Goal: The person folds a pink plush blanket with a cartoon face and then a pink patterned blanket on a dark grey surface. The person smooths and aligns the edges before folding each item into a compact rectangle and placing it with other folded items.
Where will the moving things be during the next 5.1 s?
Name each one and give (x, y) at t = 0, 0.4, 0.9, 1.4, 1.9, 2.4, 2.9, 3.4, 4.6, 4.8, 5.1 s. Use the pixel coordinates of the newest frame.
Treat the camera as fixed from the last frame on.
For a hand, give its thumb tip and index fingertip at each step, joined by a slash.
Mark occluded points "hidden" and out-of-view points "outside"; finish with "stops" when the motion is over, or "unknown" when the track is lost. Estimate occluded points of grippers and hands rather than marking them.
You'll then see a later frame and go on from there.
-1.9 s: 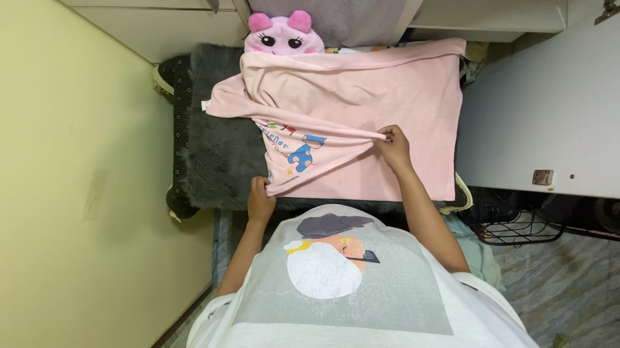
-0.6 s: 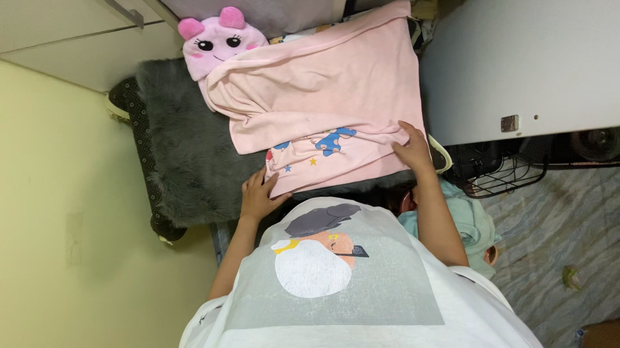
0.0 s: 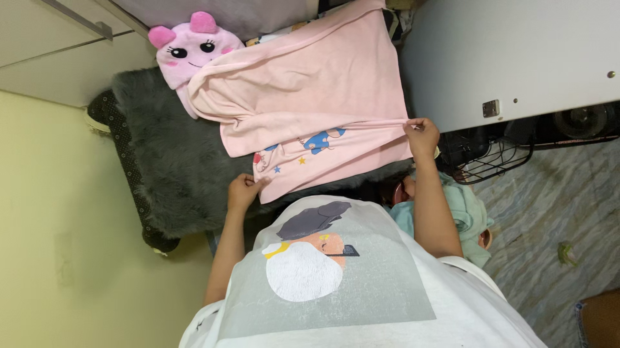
left hand: (268, 181)/(254, 183) (257, 178)/(251, 183) (262, 186)/(260, 180) (266, 187)/(263, 185) (257, 170)/(262, 171) (248, 161)/(251, 158) (241, 178)/(236, 184) (227, 177)/(221, 177) (295, 169)/(288, 167) (266, 156)/(258, 150) (264, 171)/(254, 168)
right hand: (404, 126)/(408, 124) (415, 136)/(420, 131) (410, 149)/(420, 147) (411, 146)/(417, 149) (413, 136)/(416, 133) (416, 129)/(410, 126) (395, 146)/(396, 145) (389, 130)/(403, 122) (314, 156)/(310, 132) (319, 144)/(317, 136) (334, 120)/(336, 115)

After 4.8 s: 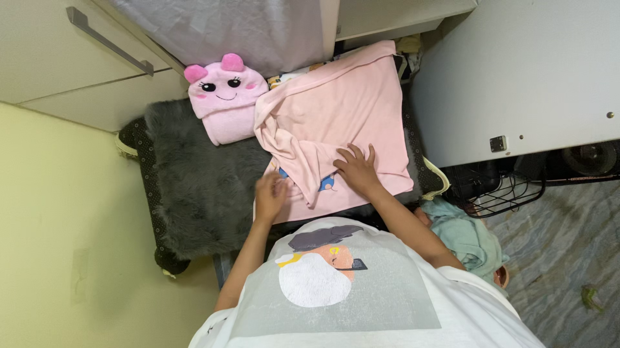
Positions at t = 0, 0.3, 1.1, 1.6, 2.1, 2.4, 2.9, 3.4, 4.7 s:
pink patterned blanket: (335, 135) (336, 135) (333, 149) (337, 149) (332, 152) (333, 154) (334, 149) (326, 151) (325, 150)
left hand: (287, 182)/(280, 176) (283, 197)/(274, 193) (263, 214)/(256, 213) (267, 190)/(262, 180) (276, 155)/(277, 149) (273, 158)/(267, 148) (258, 143)/(253, 135) (231, 126)/(233, 125) (251, 151)/(251, 137)
right hand: (337, 173)/(335, 166) (352, 151)/(354, 147) (334, 172)/(338, 161) (339, 187)/(338, 176) (371, 153)/(371, 138) (397, 130)/(395, 121) (369, 112)/(392, 96) (387, 95)/(389, 90) (397, 90)/(391, 74)

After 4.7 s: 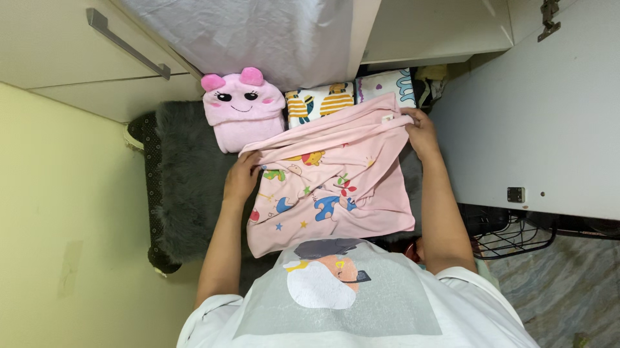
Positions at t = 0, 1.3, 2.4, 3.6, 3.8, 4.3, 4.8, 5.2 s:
pink patterned blanket: (329, 176) (327, 178) (327, 166) (324, 158) (325, 159) (330, 162) (328, 165) (318, 154)
left hand: (258, 169)/(259, 154) (235, 157)/(235, 152) (236, 132)/(233, 132) (223, 112)/(222, 112) (231, 117)/(233, 116) (282, 160)/(280, 155) (231, 135)/(228, 130) (216, 97)/(216, 99)
right hand: (405, 127)/(400, 112) (385, 113)/(386, 109) (417, 70)/(419, 69) (414, 65)/(421, 52) (410, 63)/(415, 52) (397, 81)/(399, 75) (419, 70)/(420, 64) (402, 61)/(402, 54)

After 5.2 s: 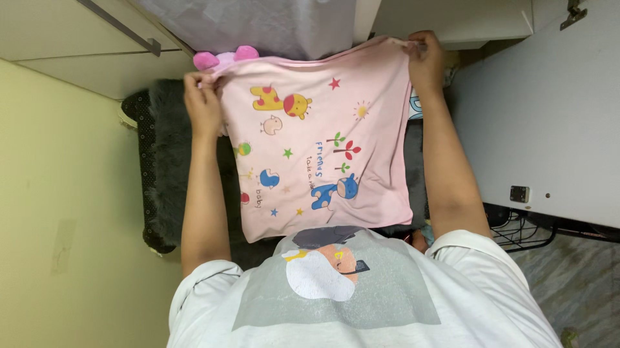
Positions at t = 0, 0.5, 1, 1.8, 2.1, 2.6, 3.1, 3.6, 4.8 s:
left hand: (211, 76)/(211, 78) (242, 134)/(223, 132) (247, 148)/(242, 151) (251, 170)/(240, 177) (253, 180)/(243, 185) (253, 189)/(240, 199) (249, 202)/(241, 205) (252, 212)/(243, 216) (245, 189)/(242, 181)
right hand: (410, 44)/(411, 37) (398, 113)/(408, 115) (400, 130)/(408, 133) (388, 157)/(398, 172) (393, 168)/(400, 172) (387, 182)/(399, 180) (399, 191)/(408, 189) (401, 212)/(413, 209) (402, 177)/(399, 173)

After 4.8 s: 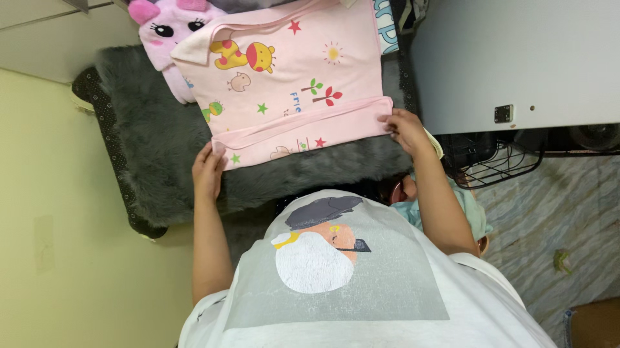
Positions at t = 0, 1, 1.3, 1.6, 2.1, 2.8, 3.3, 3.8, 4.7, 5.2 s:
pink patterned blanket: (293, 87) (292, 78) (289, 72) (292, 81) (300, 114) (302, 132) (298, 120) (299, 118) (299, 116) (298, 109)
left hand: (219, 154)/(213, 145) (220, 142)/(222, 150) (190, 127)/(198, 130) (188, 127)/(196, 133) (219, 161)/(220, 169) (216, 168)/(218, 175) (221, 151)/(215, 154) (223, 150)/(214, 152) (215, 155)/(215, 161) (192, 146)/(197, 150)
right hand: (385, 119)/(381, 115) (379, 100)/(386, 104) (396, 75)/(394, 82) (405, 74)/(403, 79) (390, 116)/(395, 120) (395, 123)/(395, 126) (380, 107)/(389, 111) (381, 105)/(385, 108) (386, 115)/(390, 123) (399, 97)/(397, 103)

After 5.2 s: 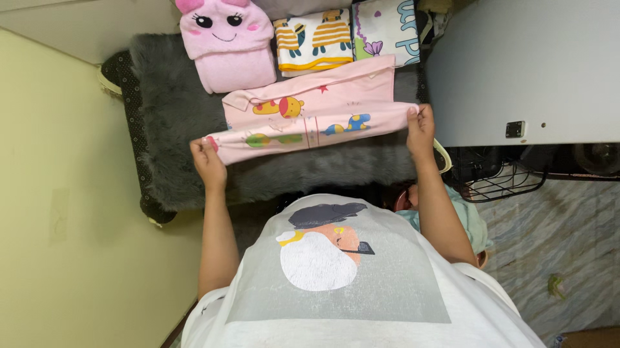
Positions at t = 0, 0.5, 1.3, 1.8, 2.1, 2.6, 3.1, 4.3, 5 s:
pink patterned blanket: (312, 112) (318, 130) (320, 136) (319, 129) (320, 128) (319, 128) (315, 127) (316, 121) (314, 119)
left hand: (206, 141)/(209, 144) (246, 174)/(239, 174) (243, 126)/(236, 110) (223, 88)/(225, 89) (226, 91)/(228, 91) (256, 142)/(240, 133) (248, 166)/(242, 163) (248, 154)/(241, 155) (250, 164)/(249, 168)
right hand: (412, 108)/(410, 113) (402, 145)/(406, 148) (391, 105)/(404, 91) (388, 80)/(397, 73) (396, 65)/(404, 65) (383, 109)/(388, 107) (377, 166)/(378, 159) (385, 117)/(397, 116) (381, 123)/(390, 119)

